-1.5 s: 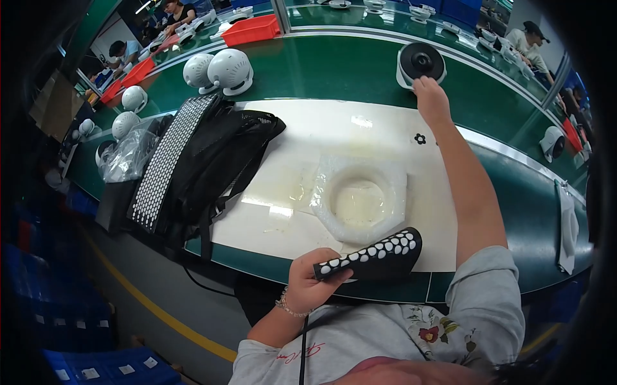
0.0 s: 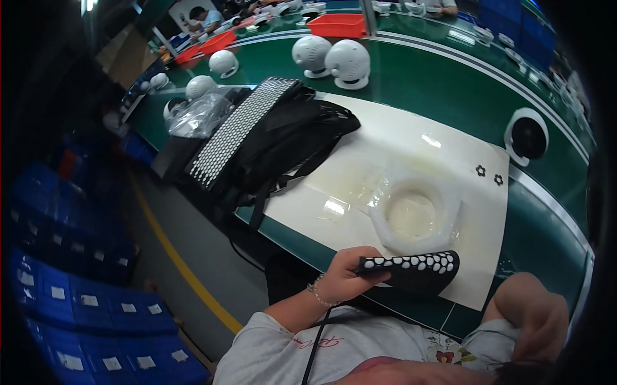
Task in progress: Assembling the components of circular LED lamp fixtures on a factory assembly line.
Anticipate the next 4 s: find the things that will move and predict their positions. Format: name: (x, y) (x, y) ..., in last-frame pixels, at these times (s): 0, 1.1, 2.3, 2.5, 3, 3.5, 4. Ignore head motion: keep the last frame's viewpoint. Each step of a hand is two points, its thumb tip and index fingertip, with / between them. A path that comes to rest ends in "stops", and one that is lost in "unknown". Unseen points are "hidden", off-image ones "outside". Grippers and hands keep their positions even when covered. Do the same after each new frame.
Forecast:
white round lamp with black face: (348, 64) (348, 64) (348, 64) (348, 64) (429, 81) (453, 108) (416, 205)
right hand: (506, 360)/(504, 372) outside (498, 318)/(500, 322) (532, 208)/(535, 197) (404, 112)/(413, 97) (462, 99)/(465, 94) (450, 179)/(450, 151)

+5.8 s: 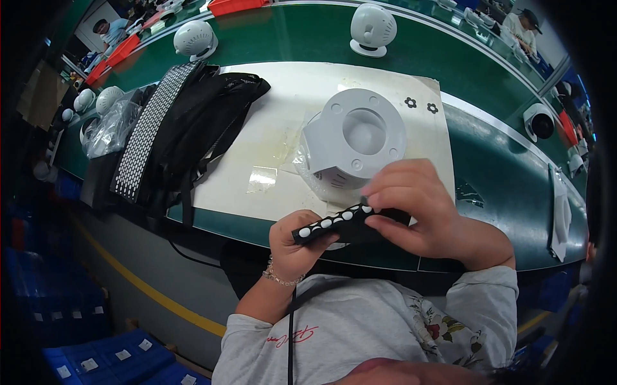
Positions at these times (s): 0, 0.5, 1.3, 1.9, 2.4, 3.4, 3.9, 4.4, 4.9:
black adhesive foot pad sheet: (347, 224) (347, 220) (363, 222) (365, 221) (360, 222) (341, 223) (317, 232) (363, 218) (359, 217)
right hand: (379, 217)/(377, 204) (362, 245)/(358, 251) (386, 126)/(357, 84) (353, 110)/(331, 64) (374, 170)/(376, 165) (370, 222)/(367, 207) (340, 234)/(338, 229) (404, 165)/(406, 161) (401, 180)/(402, 164)

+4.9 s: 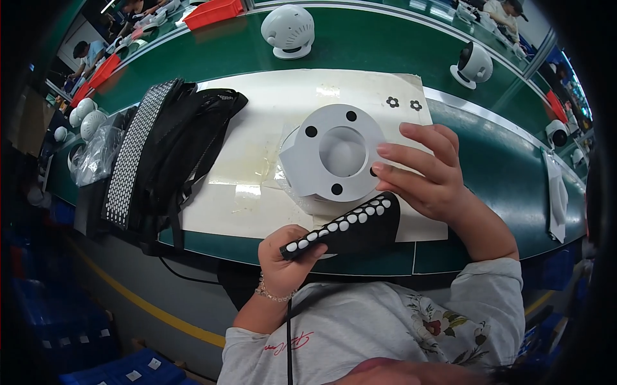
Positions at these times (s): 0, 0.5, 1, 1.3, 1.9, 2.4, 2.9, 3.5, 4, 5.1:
black adhesive foot pad sheet: (347, 227) (340, 229) (335, 234) (330, 235) (341, 233) (356, 237) (338, 228) (336, 230) (333, 234) (352, 230)
white round lamp with black face: (333, 158) (362, 152) (453, 32) (525, 95) stops
white round lamp with black face: (473, 64) (473, 64) (473, 64) (473, 64) (479, 99) (337, 154) (333, 159) stops
left hand: (325, 245)/(308, 247) (320, 244)/(301, 245) (316, 260)/(294, 239) (310, 259)/(287, 241) (321, 251)/(304, 238) (329, 255)/(325, 231) (323, 248)/(305, 220) (319, 243)/(309, 234) (323, 247)/(314, 243) (330, 248)/(318, 244)
right hand: (386, 188)/(386, 172) (328, 132)/(322, 112) (418, 65)/(421, 64) (451, 75)/(453, 74) (483, 93)/(486, 84) (348, 129)/(339, 103) (379, 224)/(385, 197) (384, 218)/(388, 206) (375, 225)/(383, 216) (336, 128)/(308, 80)

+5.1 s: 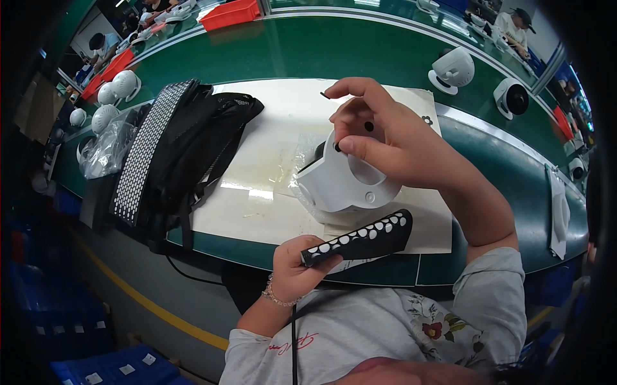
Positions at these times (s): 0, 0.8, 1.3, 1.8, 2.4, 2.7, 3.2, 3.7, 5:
black adhesive foot pad sheet: (362, 241) (358, 242) (353, 242) (356, 240) (358, 238) (357, 239) (356, 238) (345, 243) (339, 237)
white round lamp with black face: (345, 175) (345, 175) (345, 175) (345, 175) (345, 175) (345, 175) (345, 175) (398, 48) (453, 70)
white round lamp with black face: (452, 69) (452, 69) (452, 69) (452, 69) (452, 69) (452, 69) (452, 69) (452, 69) (499, 106)
left hand: (339, 257)/(328, 252) (336, 257)/(328, 246) (338, 252)/(327, 249) (337, 253)/(328, 251) (335, 254)/(325, 250) (335, 255)/(325, 250) (333, 254)/(323, 250) (325, 264)/(306, 241) (319, 251)/(300, 231)
right hand: (355, 143)/(331, 95) (376, 204)/(375, 201) (379, 220)/(376, 204) (390, 214)/(399, 209) (399, 188)/(402, 180) (404, 188)/(407, 184) (362, 154)/(356, 125) (391, 77)/(392, 69) (503, 103)/(505, 97)

